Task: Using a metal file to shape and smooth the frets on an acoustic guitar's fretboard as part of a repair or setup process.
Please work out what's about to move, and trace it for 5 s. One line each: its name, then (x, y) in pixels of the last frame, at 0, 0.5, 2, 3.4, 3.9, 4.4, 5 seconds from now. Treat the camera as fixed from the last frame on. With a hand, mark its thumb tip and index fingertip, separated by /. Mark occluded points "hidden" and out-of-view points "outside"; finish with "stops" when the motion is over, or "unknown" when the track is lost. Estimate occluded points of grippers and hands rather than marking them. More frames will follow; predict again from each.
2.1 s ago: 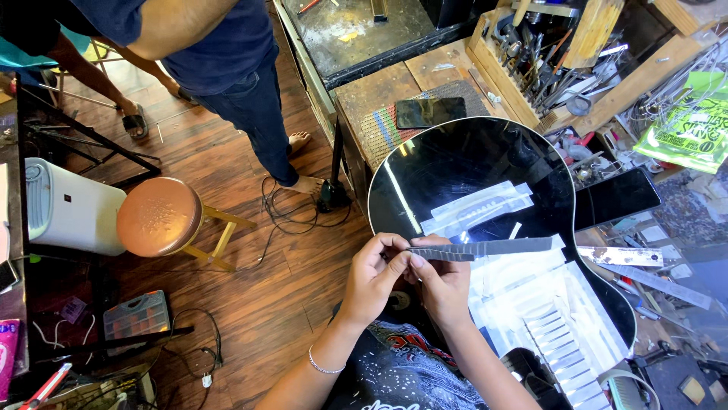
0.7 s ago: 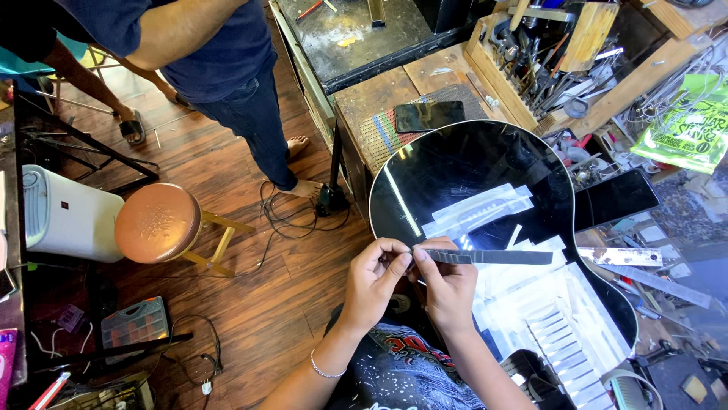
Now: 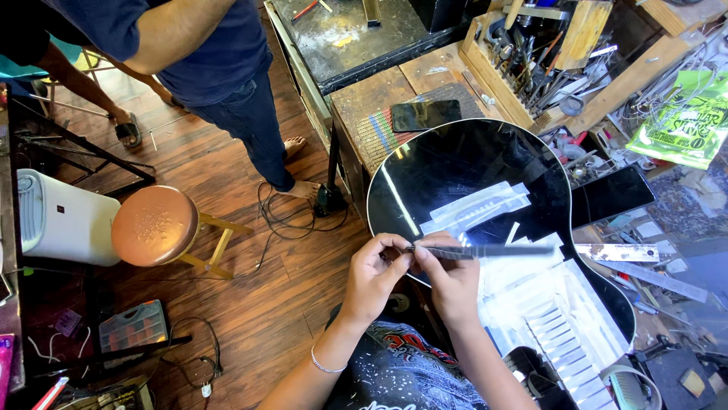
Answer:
long gray abrasive strip (fret file): (480, 251) (494, 251) (528, 310) (539, 375) (570, 367) (588, 330) (613, 392)
left hand: (413, 254)/(409, 244) (420, 257)/(421, 253) (448, 286)/(449, 284) (456, 372)/(451, 369) (489, 332)/(487, 330) (515, 273)/(514, 276) (566, 308)/(563, 308)
right hand: (420, 246)/(417, 244) (427, 250)/(427, 250) (448, 285)/(453, 282) (454, 365)/(454, 363) (491, 332)/(490, 331) (515, 282)/(518, 280) (574, 313)/(575, 314)

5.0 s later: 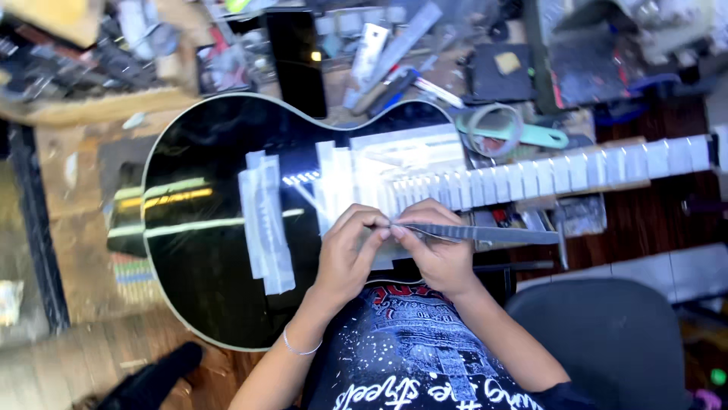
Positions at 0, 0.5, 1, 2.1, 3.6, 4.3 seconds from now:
long gray abrasive strip (fret file): (478, 233) (525, 285) (562, 246) (544, 237) (553, 185) (554, 206)
left hand: (386, 227)/(386, 227) (450, 244)/(447, 241) (475, 175)/(485, 166) (478, 170)/(481, 165) (475, 172)/(474, 166) (473, 174)/(474, 168)
right hand: (393, 226)/(395, 223) (455, 242)/(456, 238) (507, 211)/(503, 214) (503, 196)/(500, 199) (495, 177)/(495, 210) (490, 185)/(491, 216)

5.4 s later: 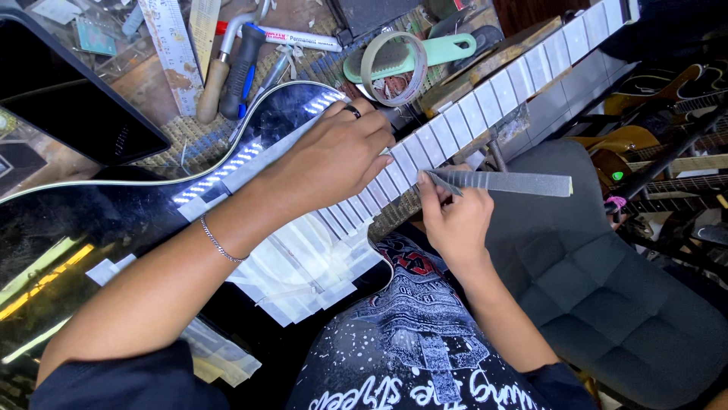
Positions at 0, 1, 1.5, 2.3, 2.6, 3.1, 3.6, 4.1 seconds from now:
long gray abrasive strip (fret file): (496, 181) (490, 164) (490, 175) (485, 158) (495, 182) (484, 147) (494, 180) (494, 186)
right hand: (422, 173)/(433, 204) (408, 160)/(422, 190) (418, 165)/(426, 182) (411, 153)/(420, 183) (424, 171)/(429, 188) (409, 146)/(419, 171) (423, 169)/(432, 195) (424, 171)/(429, 187)

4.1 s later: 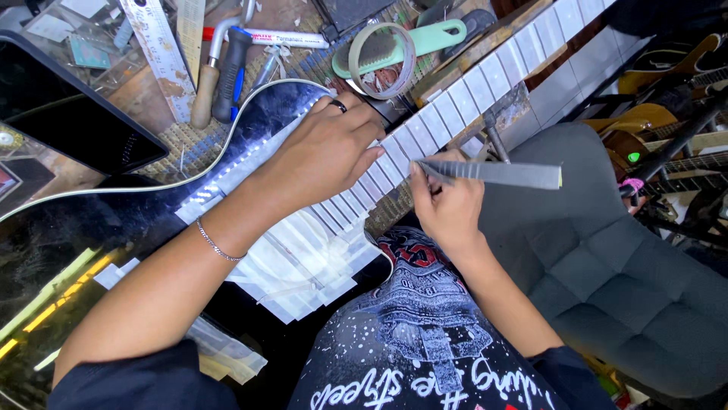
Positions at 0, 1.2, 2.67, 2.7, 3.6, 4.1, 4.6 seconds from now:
long gray abrasive strip (fret file): (486, 172) (486, 174) (411, 197) (411, 196) (445, 196) stops
short strip of white masking tape: (397, 156) (397, 156) (397, 156) (397, 156) (410, 169) (410, 193) (414, 238)
left hand: (379, 151)/(373, 142) (379, 150)/(374, 140) (382, 127)/(373, 134) (380, 127)/(372, 137) (406, 167)/(399, 168) (436, 229)/(429, 230) (429, 240)/(414, 251)
right hand: (415, 161)/(421, 177) (418, 167)/(423, 179) (422, 204)/(419, 193) (423, 204)/(419, 192) (447, 194)/(443, 168) (424, 208)/(416, 204) (419, 237)/(418, 228)

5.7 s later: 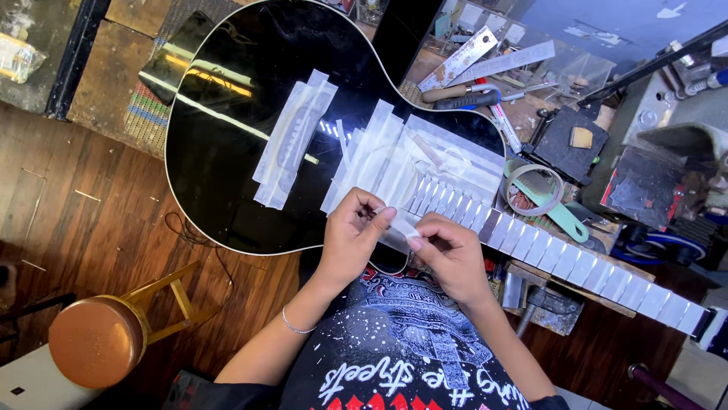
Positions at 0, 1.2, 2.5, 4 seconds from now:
short strip of white masking tape: (403, 225) (310, 209) (204, 332) (198, 321)
left hand: (387, 209)/(378, 211) (283, 219)/(296, 216) (191, 362)/(174, 359) (158, 356)/(159, 344)
right hand: (408, 241)/(408, 248) (346, 186)/(323, 203) (244, 304)/(242, 305) (248, 291)/(248, 294)

